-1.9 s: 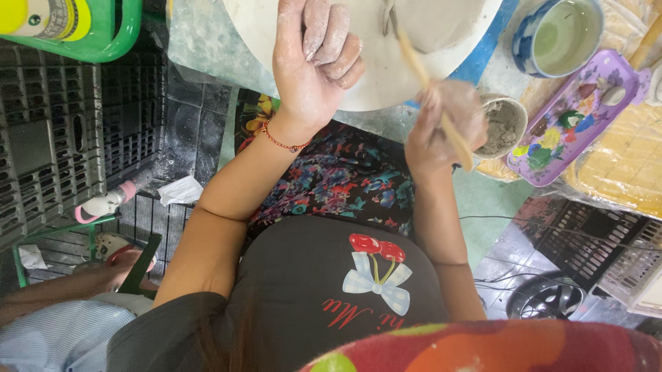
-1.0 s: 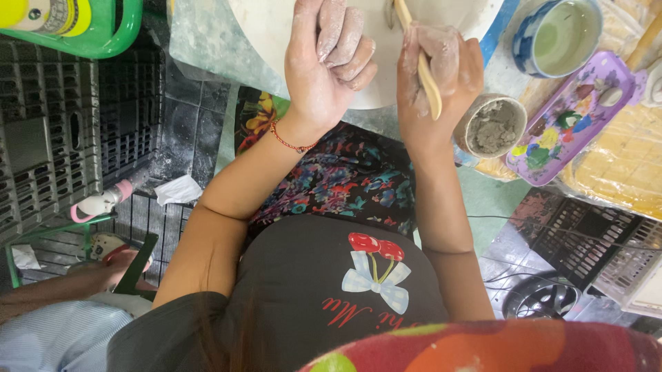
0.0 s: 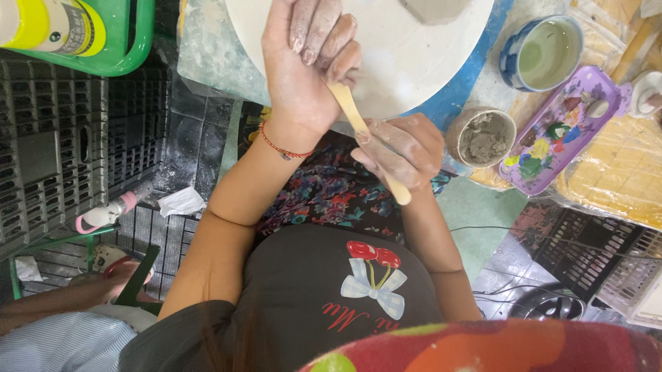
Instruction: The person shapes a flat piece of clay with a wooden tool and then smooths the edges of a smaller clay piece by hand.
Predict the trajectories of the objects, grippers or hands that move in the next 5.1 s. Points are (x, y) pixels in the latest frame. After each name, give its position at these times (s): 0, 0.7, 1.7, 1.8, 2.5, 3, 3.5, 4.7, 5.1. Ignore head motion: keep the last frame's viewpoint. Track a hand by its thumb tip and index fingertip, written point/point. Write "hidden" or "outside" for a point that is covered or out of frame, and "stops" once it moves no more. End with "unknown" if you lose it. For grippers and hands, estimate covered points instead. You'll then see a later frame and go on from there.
wooden modeling knife: (367, 139) (413, 105) (435, 40) (432, 40) (428, 40) (430, 37) (405, 93) (441, 92) (479, 38)
clump of clay scraps: (342, 42) (318, 22) hidden hidden hidden hidden hidden hidden hidden
left hand: outside/(293, 48) outside (306, 1)/(313, 56) (307, 8)/(310, 57) (305, 12)/(310, 66) (304, 13)/(309, 64) (227, 5)/(254, 64) outside/(182, 32) outside/(228, 21)
right hand: (344, 147)/(363, 137) (416, 116)/(417, 98) (428, 19)/(435, 25) (425, 20)/(430, 27) (418, 16)/(427, 19) (421, 16)/(431, 26) (396, 94)/(387, 71) (448, 94)/(426, 72) (462, 32)/(468, 31)

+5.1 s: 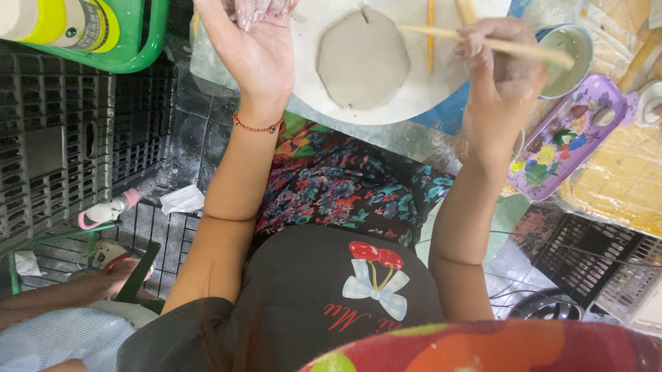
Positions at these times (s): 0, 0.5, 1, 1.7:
wooden modeling knife: (486, 43) (476, 27) (471, 18) (445, 14)
left hand: outside/(240, 22) outside/(244, 26) outside/(244, 15) outside/(239, 4)
right hand: (470, 37)/(475, 37) (462, 14)/(476, 18) (457, 12)/(472, 10) (465, 15)/(464, 15)

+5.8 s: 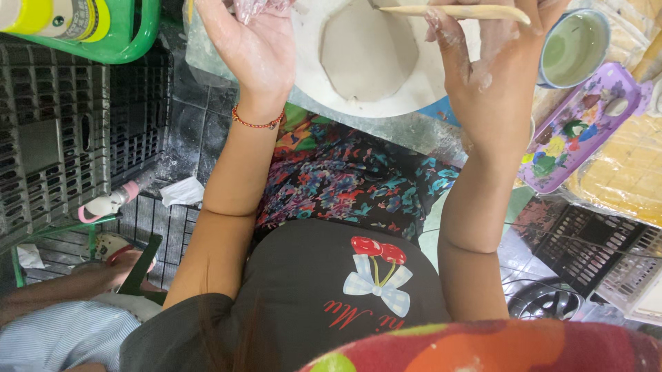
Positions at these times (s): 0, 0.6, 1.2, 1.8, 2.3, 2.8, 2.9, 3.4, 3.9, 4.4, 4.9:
wooden modeling knife: (455, 11) (458, 12) (451, 4) (454, 9) outside (429, 39) (436, 48) (514, 182) (554, 184) (552, 234) (523, 192)
clump of clay scraps: hidden hidden hidden hidden hidden hidden hidden (487, 120) (506, 162) (502, 146) (497, 129)
left hand: outside outside outside/(238, 16) outside/(242, 23) outside/(245, 15) outside/(249, 17) outside/(271, 21) (497, 70)/(502, 98) (529, 142)/(567, 130) (530, 72)/(479, 135) (534, 62)/(478, 112)
right hand: (443, 27)/(445, 33) (448, 29)/(451, 20) (455, 22)/(454, 11) (473, 11)/outside (393, 21)/outside unknown

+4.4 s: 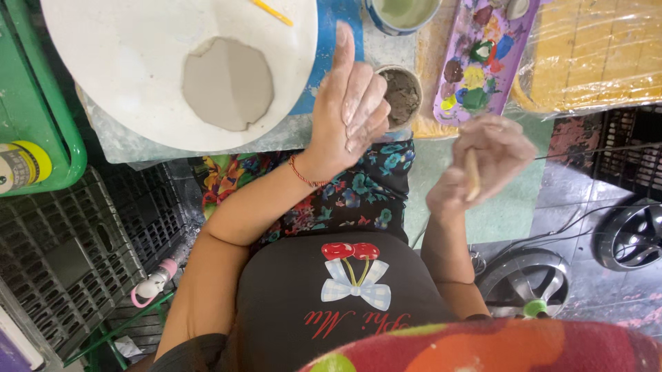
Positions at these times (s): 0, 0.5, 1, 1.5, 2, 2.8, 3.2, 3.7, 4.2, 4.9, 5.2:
wooden modeling knife: (472, 174) (441, 140) (429, 97) (448, 125) (445, 118) (425, 122) (448, 87) (417, 161) (380, 137) (300, 142) (325, 116)
clump of clay scraps: (365, 112) (351, 100) (337, 86) (356, 88) (366, 107) (349, 97) (352, 99) hidden hidden (355, 93) (355, 93)
paper cup of wet clay: (397, 96) (397, 96) (397, 96) (397, 96) (396, 95) (395, 93) (423, 74) (423, 68) stops
left hand: (336, 38)/(338, 112) (335, 28)/(329, 92) (311, 38)/(339, 82) (342, 54)/(381, 28) (395, 98)/(416, 38) (338, 73)/(356, 80) (349, 82)/(356, 59) (353, 111)/(359, 107) (353, 149)/(354, 100) (216, 162)/(156, 101) (200, 174)/(150, 99)
right hand: (444, 169)/(495, 129) (421, 120)/(442, 116) (387, 103)/(397, 88) (402, 111)/(413, 103) (386, 121)/(419, 102) (410, 118)/(426, 80) (444, 88)/(464, 64) (389, 140)/(414, 112) (363, 119)/(368, 93) (294, 144)/(298, 66) (298, 121)/(297, 58)

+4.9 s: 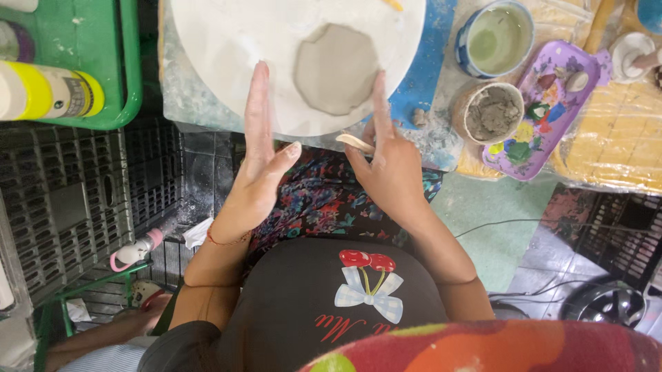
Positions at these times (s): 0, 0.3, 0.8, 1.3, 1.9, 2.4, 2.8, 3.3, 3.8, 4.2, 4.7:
wooden modeling knife: (362, 146) (394, 129) (400, 128) (397, 159) (371, 153) (371, 152) (383, 156) (379, 153) (390, 154) (388, 150) (393, 142)
left hand: (298, 144)/(260, 73) (282, 151)/(253, 69) (324, 131)/(286, 71) (326, 132)/(283, 67) (325, 130)/(283, 68) (325, 135)/(287, 70) (328, 126)/(296, 67) (329, 125)/(303, 65) (331, 120)/(339, 98) (330, 117)/(341, 102) (339, 114)/(352, 84)
right hand: (353, 146)/(386, 78) (368, 127)/(385, 71) (388, 133)/(401, 106) (391, 160)/(398, 157) (369, 157)/(372, 155) (370, 155)/(374, 154) (383, 157)/(386, 155) (377, 153)/(381, 151) (392, 155)/(394, 151) (388, 151)/(391, 148) (391, 144)/(395, 141)

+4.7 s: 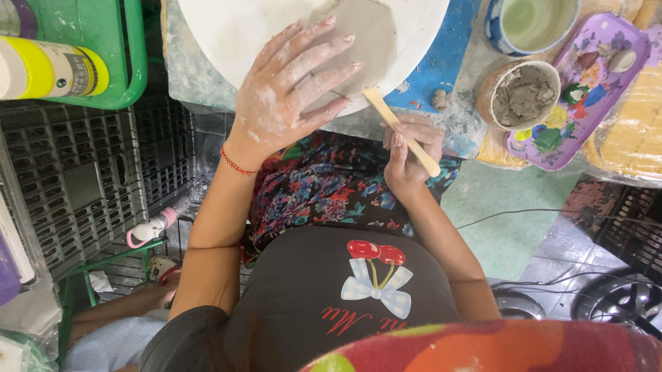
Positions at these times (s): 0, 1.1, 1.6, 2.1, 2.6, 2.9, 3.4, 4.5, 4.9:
wooden modeling knife: (401, 130) (427, 117) (438, 92) (416, 89) (423, 87) (414, 68) (414, 90) (460, 176) (511, 189)
flat gray clay slab: (354, 43) (354, 43) (354, 43) (354, 43) (334, 51) (332, 54) (312, 53) (329, 135) (374, 162)
left hand: (343, 100)/(357, 66) (340, 102)/(350, 56) (339, 100)/(346, 53) (355, 94)/(341, 37) (345, 85)/(352, 61) (336, 85)/(343, 61) (268, 53)/(276, 42) outside (347, 38)/(506, 32)
right hand: (399, 132)/(404, 129) (429, 119)/(431, 113) (437, 90)/(438, 86) (408, 86)/(410, 80) (424, 78)/(425, 80) (400, 60)/(399, 59) (423, 85)/(422, 84) (415, 206)/(431, 185) (571, 267)/(512, 195)

